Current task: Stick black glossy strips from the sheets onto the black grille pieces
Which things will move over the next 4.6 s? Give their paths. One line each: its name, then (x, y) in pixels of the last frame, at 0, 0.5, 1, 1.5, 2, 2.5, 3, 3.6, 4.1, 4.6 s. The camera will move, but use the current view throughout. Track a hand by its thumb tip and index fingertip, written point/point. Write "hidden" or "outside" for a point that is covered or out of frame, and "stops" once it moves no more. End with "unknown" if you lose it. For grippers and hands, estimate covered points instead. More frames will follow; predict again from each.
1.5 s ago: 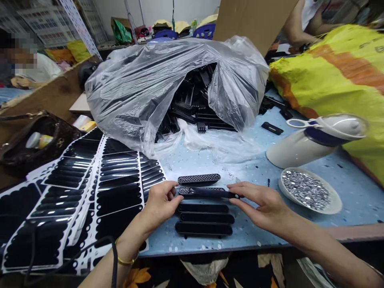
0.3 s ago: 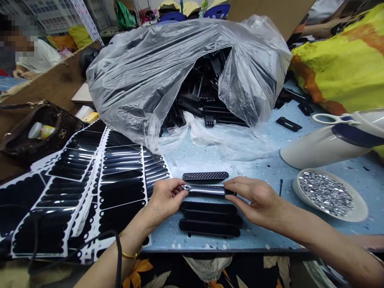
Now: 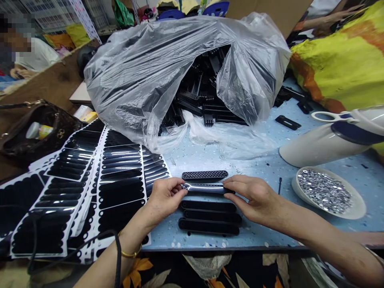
black glossy strip: (205, 189) (205, 189) (205, 189) (205, 188) (205, 188) (206, 189) (206, 189) (207, 189) (207, 189) (197, 188)
left hand: (185, 190)/(189, 186) (185, 191)/(188, 186) (188, 190)/(189, 183) (188, 191)/(187, 183) (189, 181)/(186, 186) (188, 184)/(187, 187) (189, 184)/(187, 187) (189, 184)/(188, 190) (191, 186)/(189, 191) (189, 186)/(195, 190)
right hand: (225, 192)/(219, 193) (225, 191)/(220, 192) (227, 190)/(223, 196) (227, 190)/(221, 195) (227, 190)/(224, 197) (225, 192)/(219, 192) (227, 193)/(220, 188) (232, 189)/(231, 185) (230, 178)/(237, 197) (194, 184)/(199, 188)

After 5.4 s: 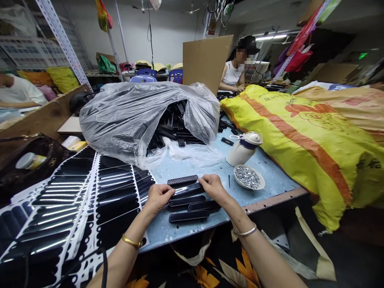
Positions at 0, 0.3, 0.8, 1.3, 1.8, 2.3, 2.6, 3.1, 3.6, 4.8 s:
black glossy strip: hidden hidden hidden hidden hidden (122, 257) (127, 256) (132, 248) (174, 214) (183, 178)
sheet of black glossy strips: (117, 202) (117, 202) (117, 202) (117, 202) (123, 200) (121, 213) (125, 211) (126, 208) (126, 216) (125, 203)
left hand: (173, 189)/(175, 195) (170, 188)/(174, 189) (90, 222)/(91, 218) (101, 258)/(96, 254) (105, 258)/(107, 253) (105, 266)/(109, 269) (108, 264)/(113, 269) (119, 258)/(121, 262) (109, 260)/(106, 259) (178, 171)/(172, 180)
right hand: (198, 177)/(202, 187) (220, 184)/(223, 198) (209, 194)/(206, 192) (186, 200)/(183, 200) (163, 212)/(156, 214) (136, 248)/(134, 256) (121, 264)/(125, 269) (118, 259)/(129, 255) (187, 206)/(186, 213) (189, 179)/(186, 181)

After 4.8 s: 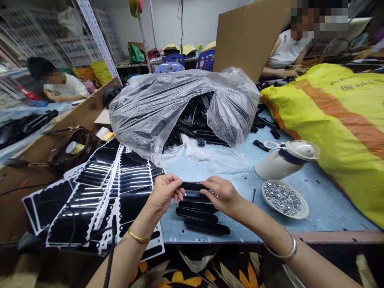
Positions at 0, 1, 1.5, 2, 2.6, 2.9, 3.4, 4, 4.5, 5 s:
black glossy strip: (193, 186) (208, 179) (197, 184) stops
left hand: (187, 179)/(182, 185) (180, 188)/(180, 183) (181, 187)/(185, 183) (183, 186)/(186, 184) (183, 187)/(186, 184) (182, 184)/(186, 184) (183, 187)/(184, 184) (184, 183)/(184, 184) stops
right hand: (201, 187)/(197, 188) (216, 184)/(212, 182) (211, 185)/(207, 187) (210, 187)/(209, 190) (209, 187)/(208, 190) (209, 187)/(208, 190) (208, 187)/(207, 191) (208, 187)/(208, 191) (206, 188)/(204, 188) (207, 187)/(203, 186)

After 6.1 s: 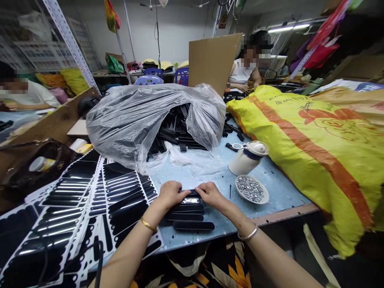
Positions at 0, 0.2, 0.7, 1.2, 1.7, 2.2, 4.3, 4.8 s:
bunch of glossy-faced black grille pieces: (188, 210) (188, 210) (185, 210) (183, 200) (178, 201) (177, 199) hidden hidden
left hand: (187, 192)/(181, 192) (182, 192)/(181, 194) (180, 205)/(175, 185) (174, 212)/(163, 187) (180, 211)/(173, 209) (179, 198)/(172, 192) unknown
right hand: (195, 188)/(200, 199) (196, 191)/(200, 201) (186, 204)/(187, 190) (180, 208)/(185, 183) (176, 200)/(187, 199) (177, 200)/(179, 192) unknown

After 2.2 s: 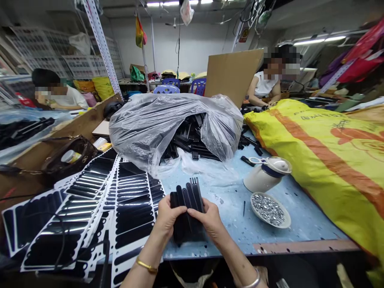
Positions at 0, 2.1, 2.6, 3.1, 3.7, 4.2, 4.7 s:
beige sack: (193, 278) hidden hidden (194, 278) outside hidden hidden

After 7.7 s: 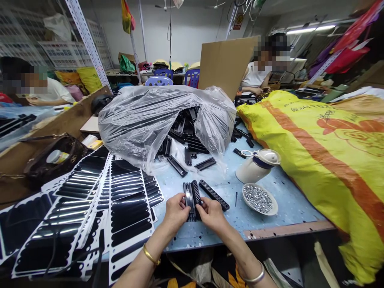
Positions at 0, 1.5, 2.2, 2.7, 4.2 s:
black grille piece: (214, 195) (212, 194) (194, 198) (196, 199) (189, 204)
black grille piece: (205, 164) (205, 164) (205, 164) (207, 155) (188, 187)
left hand: (186, 208)/(189, 198) (189, 199)/(185, 193) (187, 208)/(184, 188) (187, 203)/(193, 186) (174, 186)/(173, 178)
right hand: (197, 205)/(195, 206) (215, 203)/(216, 203) (212, 182)/(205, 180) (207, 160)/(205, 159) (210, 182)/(201, 183)

